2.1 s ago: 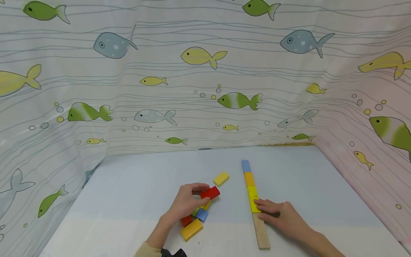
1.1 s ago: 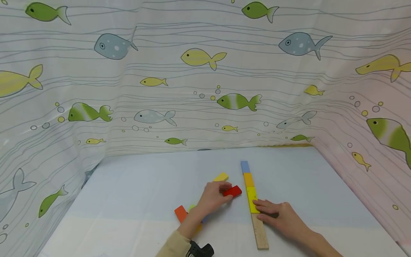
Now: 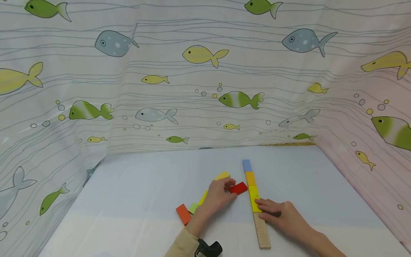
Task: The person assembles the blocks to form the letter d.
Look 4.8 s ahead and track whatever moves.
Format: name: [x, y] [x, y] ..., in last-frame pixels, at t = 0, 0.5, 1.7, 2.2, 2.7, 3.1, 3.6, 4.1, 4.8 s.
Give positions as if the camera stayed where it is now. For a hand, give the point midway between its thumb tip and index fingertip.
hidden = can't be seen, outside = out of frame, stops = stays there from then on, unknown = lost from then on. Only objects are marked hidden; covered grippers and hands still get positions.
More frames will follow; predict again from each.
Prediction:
pale yellow block: [223, 176] [223, 176] [223, 176] [223, 176] [222, 178] [222, 177] [222, 178] [223, 184] [222, 192]
left hand: [233, 190] [232, 188] [228, 184] [217, 178] [216, 180] [216, 180] [215, 181] [215, 187] [216, 195]

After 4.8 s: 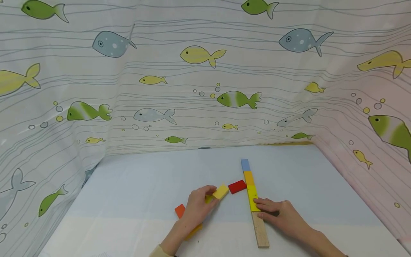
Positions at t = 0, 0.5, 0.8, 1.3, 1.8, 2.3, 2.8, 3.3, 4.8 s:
left hand: [214, 195] [215, 198] [216, 201] [215, 199] [216, 199] [216, 199] [211, 198] [204, 198] [200, 196]

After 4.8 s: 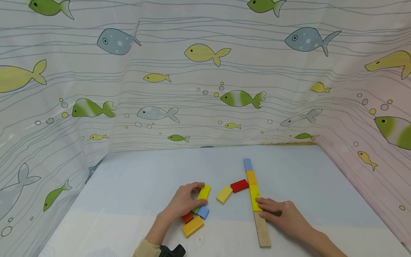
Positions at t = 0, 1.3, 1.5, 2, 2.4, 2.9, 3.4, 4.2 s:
bright yellow block: [204, 193] [209, 196] [211, 201] [215, 210] [217, 211] stops
left hand: [202, 194] [207, 197] [209, 202] [214, 212] [216, 213] [216, 214] [212, 215] [211, 214]

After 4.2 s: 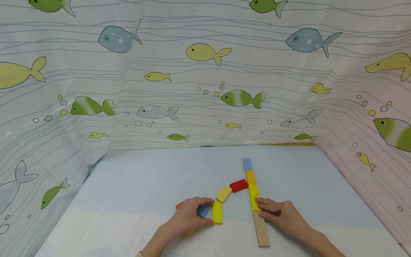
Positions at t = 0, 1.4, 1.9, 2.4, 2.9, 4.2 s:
left hand: [211, 213] [211, 212] [194, 208] [185, 209] [181, 208] [179, 209]

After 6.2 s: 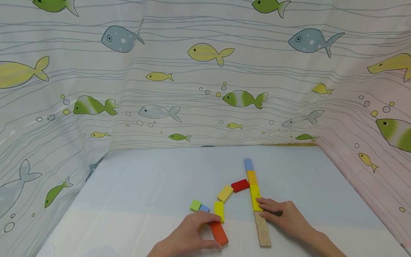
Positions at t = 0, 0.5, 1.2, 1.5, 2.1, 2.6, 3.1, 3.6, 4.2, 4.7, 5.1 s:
left hand: [218, 235] [220, 241] [219, 241] [219, 240] [219, 238] [220, 237] [217, 235] [193, 220] [190, 231] stops

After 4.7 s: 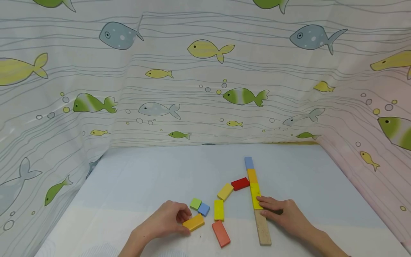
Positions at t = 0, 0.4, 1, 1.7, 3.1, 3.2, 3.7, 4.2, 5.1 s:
amber yellow block: [193, 223] [193, 224] [199, 223] [227, 239] [243, 248] stops
left hand: [187, 229] [187, 227] [191, 224] [219, 241] [236, 248] [236, 248] [236, 248] [236, 248] [203, 211]

